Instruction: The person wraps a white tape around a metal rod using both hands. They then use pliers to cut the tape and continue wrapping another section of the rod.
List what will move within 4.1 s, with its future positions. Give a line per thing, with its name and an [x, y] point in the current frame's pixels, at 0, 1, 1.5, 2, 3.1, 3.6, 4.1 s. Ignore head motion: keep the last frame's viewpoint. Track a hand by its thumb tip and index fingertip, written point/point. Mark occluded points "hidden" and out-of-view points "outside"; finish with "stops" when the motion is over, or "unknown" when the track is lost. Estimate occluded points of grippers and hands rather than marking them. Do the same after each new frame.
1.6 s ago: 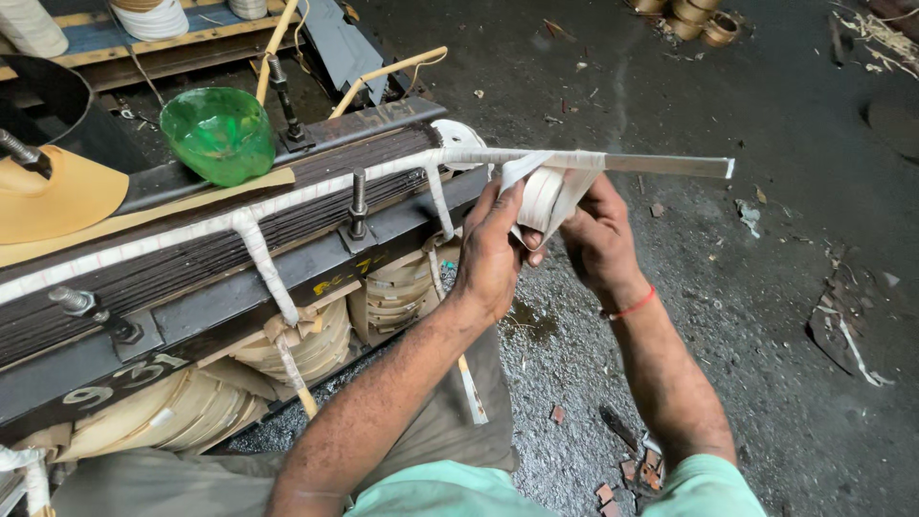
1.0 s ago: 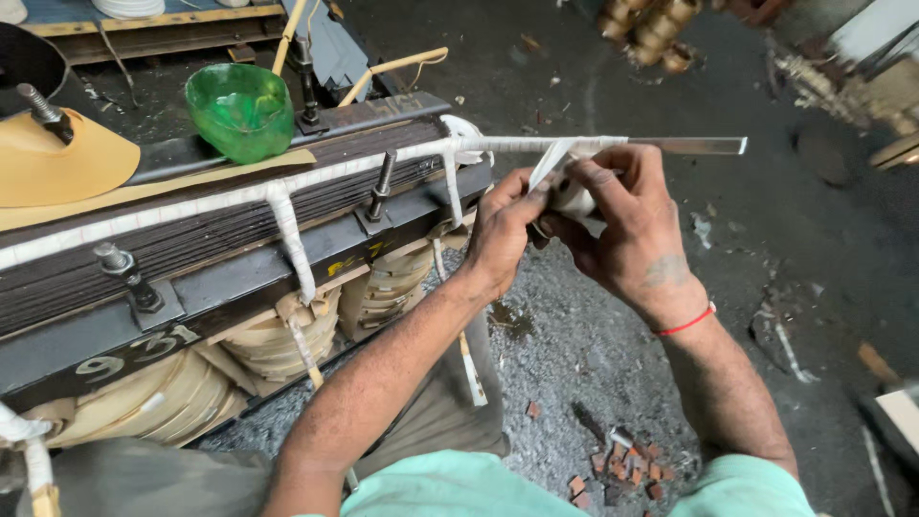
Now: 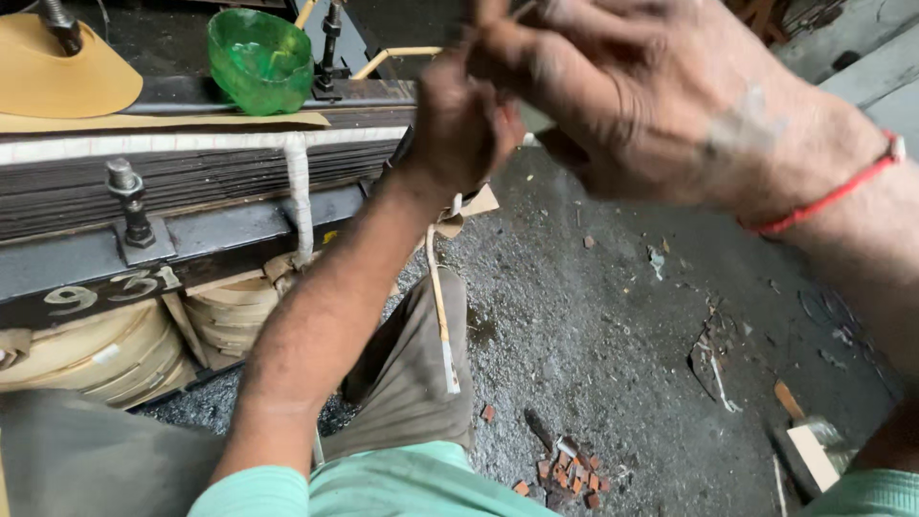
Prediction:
white cloth tape roll: [629, 158] [515, 128] [559, 184] [571, 185] [535, 298] [549, 318] [500, 228]
flat metal rod partly wrapped in white tape: [600, 148] [640, 152] [638, 156] [632, 145] [626, 152] [588, 169] [589, 146]
left hand: [503, 57]/[551, 46] [519, 136]/[541, 114] [565, 201]/[575, 174] [578, 210]/[586, 180] [552, 330]/[560, 280] [564, 328]/[568, 289] [518, 245]/[526, 176]
right hand: [543, 122]/[487, 50] [608, 199]/[640, 142] [657, 170]/[625, 161] [624, 144]/[616, 148] [685, 178]/[650, 184] [585, 184]/[606, 152] [507, 253]/[523, 237]

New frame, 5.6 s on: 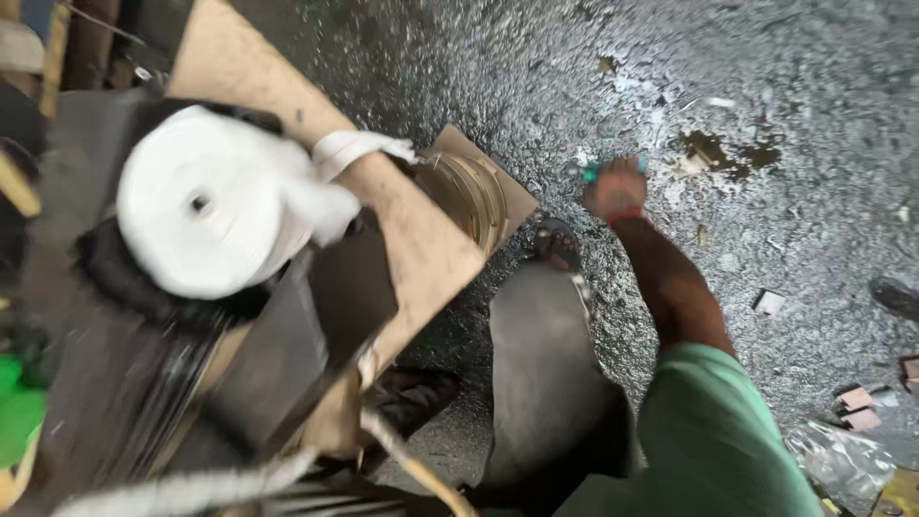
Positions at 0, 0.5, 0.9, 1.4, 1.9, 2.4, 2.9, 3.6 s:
green-handled pliers: [609, 171] [692, 273] outside outside outside outside [563, 268] [508, 144]
right hand: [583, 182]/[600, 160] [697, 277]/[670, 293] outside outside outside outside [531, 294]/[548, 267] [491, 217]/[513, 89]

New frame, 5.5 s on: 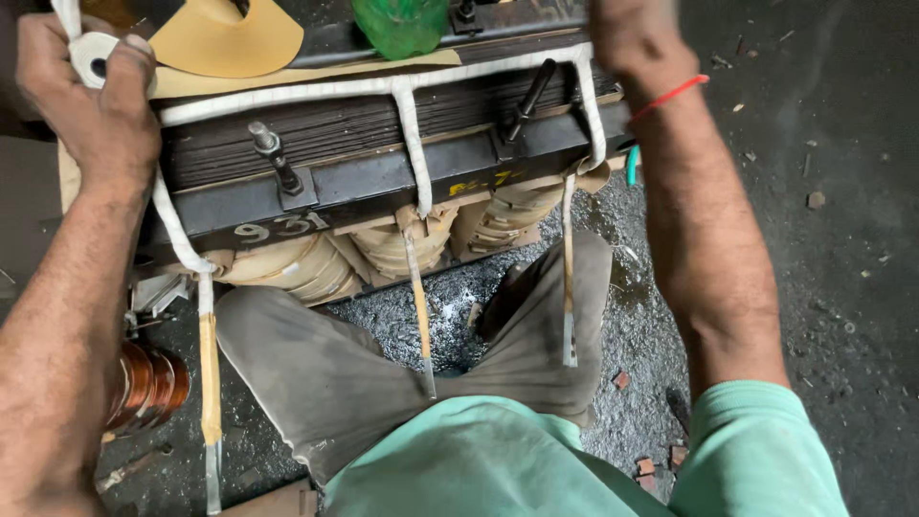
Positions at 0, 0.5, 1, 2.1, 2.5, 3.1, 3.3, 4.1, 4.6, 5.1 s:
white cloth tape roll: [101, 62] [117, 73] [402, 371] [398, 353] [385, 344] [388, 355] [378, 338] [385, 296] [373, 298] [384, 291]
flat metal rod partly wrapped in white tape: hidden [503, 59] hidden hidden hidden hidden hidden hidden hidden [447, 47]
left hand: [127, 77]/[108, 74] [136, 82]/[101, 55] [424, 389]/[385, 356] [387, 354]/[393, 318] [360, 332]/[371, 313] [307, 340]/[303, 344] [275, 322]/[273, 325] [232, 292]/[231, 290] [250, 295]/[244, 296] [253, 296]/[235, 295]

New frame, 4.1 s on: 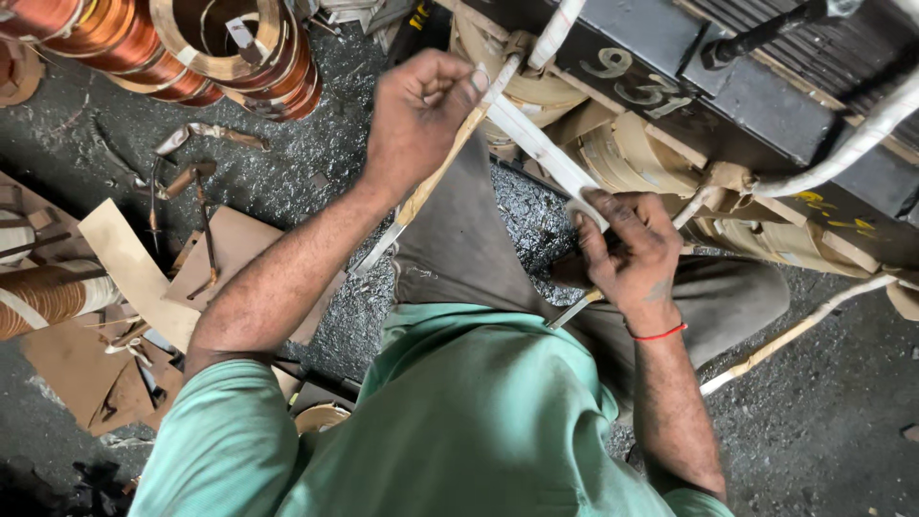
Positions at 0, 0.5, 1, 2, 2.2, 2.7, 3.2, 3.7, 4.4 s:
white cloth tape roll: [592, 213] [586, 208] [598, 210] [452, 90] [455, 97] [496, 133] [513, 166] [517, 154] [516, 137]
left hand: [473, 84]/[473, 81] [485, 102]/[478, 98] [482, 104]/[471, 89] [509, 144]/[525, 132] [455, 132]/[452, 65] [481, 133]/[491, 111] [502, 215]/[513, 199] [469, 100]/[471, 80] [477, 153]/[475, 49]
right hand: [580, 215]/[589, 191] [575, 217]/[587, 191] [584, 213]/[597, 189] [455, 92]/[427, 70] [467, 111]/[447, 86] [478, 125]/[485, 77] [509, 167]/[506, 131] [504, 172]/[503, 124] [510, 177]/[508, 151]

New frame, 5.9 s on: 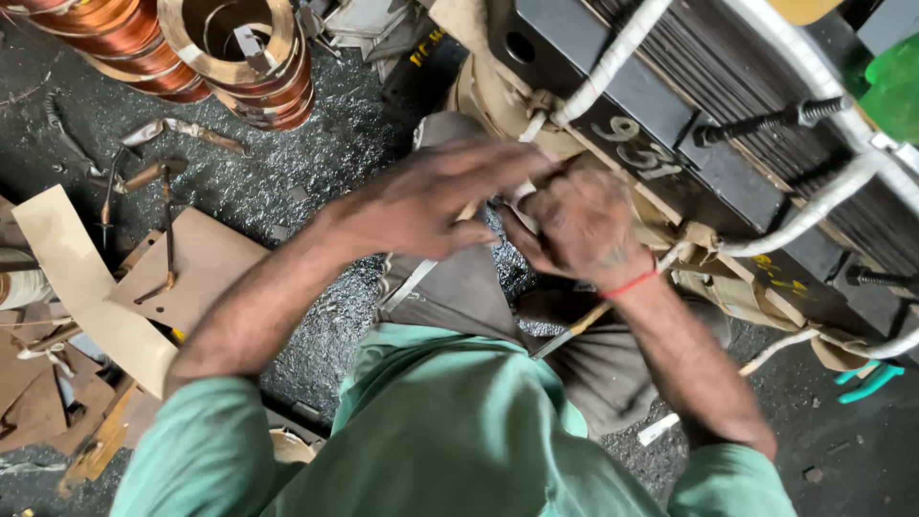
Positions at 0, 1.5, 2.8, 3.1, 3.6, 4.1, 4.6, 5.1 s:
white cloth tape roll: [528, 201] [495, 182] [500, 203] [435, 169] [496, 220] [547, 257] [442, 172] [486, 222]
left hand: [474, 229]/[521, 162] [478, 204]/[515, 131] [482, 217]/[538, 133] [438, 201]/[449, 162] [459, 235]/[450, 215] [482, 234]/[496, 219] [450, 201]/[454, 163] [474, 252]/[476, 231]
right hand: [509, 211]/[531, 202] [477, 210]/[522, 159] [469, 194]/[508, 174] [539, 188]/[576, 157] [493, 235]/[495, 202] [529, 266]/[530, 243] [432, 196]/[471, 143] [479, 230]/[496, 176]

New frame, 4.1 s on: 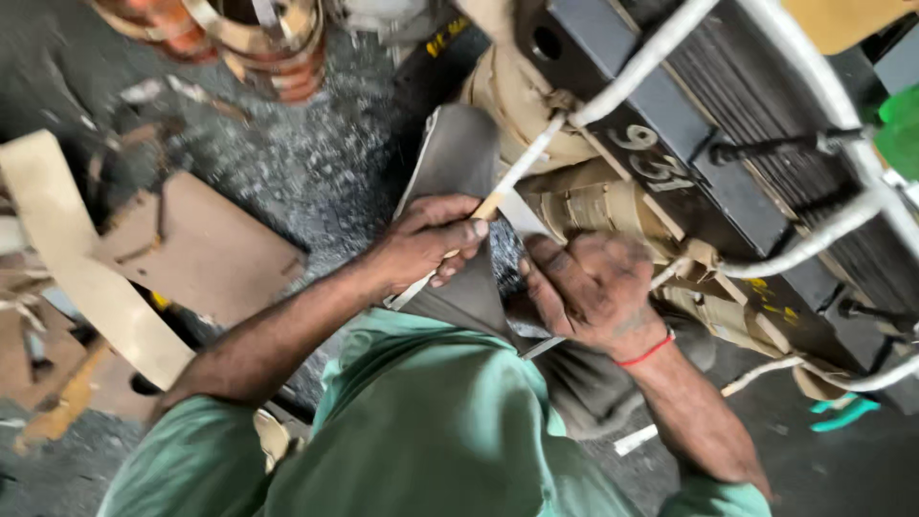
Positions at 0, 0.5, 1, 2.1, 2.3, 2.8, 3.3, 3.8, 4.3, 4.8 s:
white cloth tape roll: [549, 258] [450, 162] [489, 217] hidden hidden [473, 219] [496, 245] [509, 264] [486, 242] [468, 225]
left hand: [484, 230]/[498, 216] [454, 193]/[463, 155] [471, 248]/[475, 227] [473, 239]/[491, 229] [433, 219]/[429, 150] [460, 240]/[473, 212] [425, 195]/[444, 220] [459, 202]/[462, 235] [428, 220]/[449, 152] [432, 255]/[439, 231]
right hand: [529, 266]/[533, 242] [439, 184]/[484, 136] [481, 225]/[504, 172] [446, 203]/[461, 191] [409, 174]/[428, 147] [474, 244]/[511, 190] [483, 253]/[491, 219] [492, 276]/[492, 239] [402, 182]/[438, 156] [457, 240]/[495, 191]

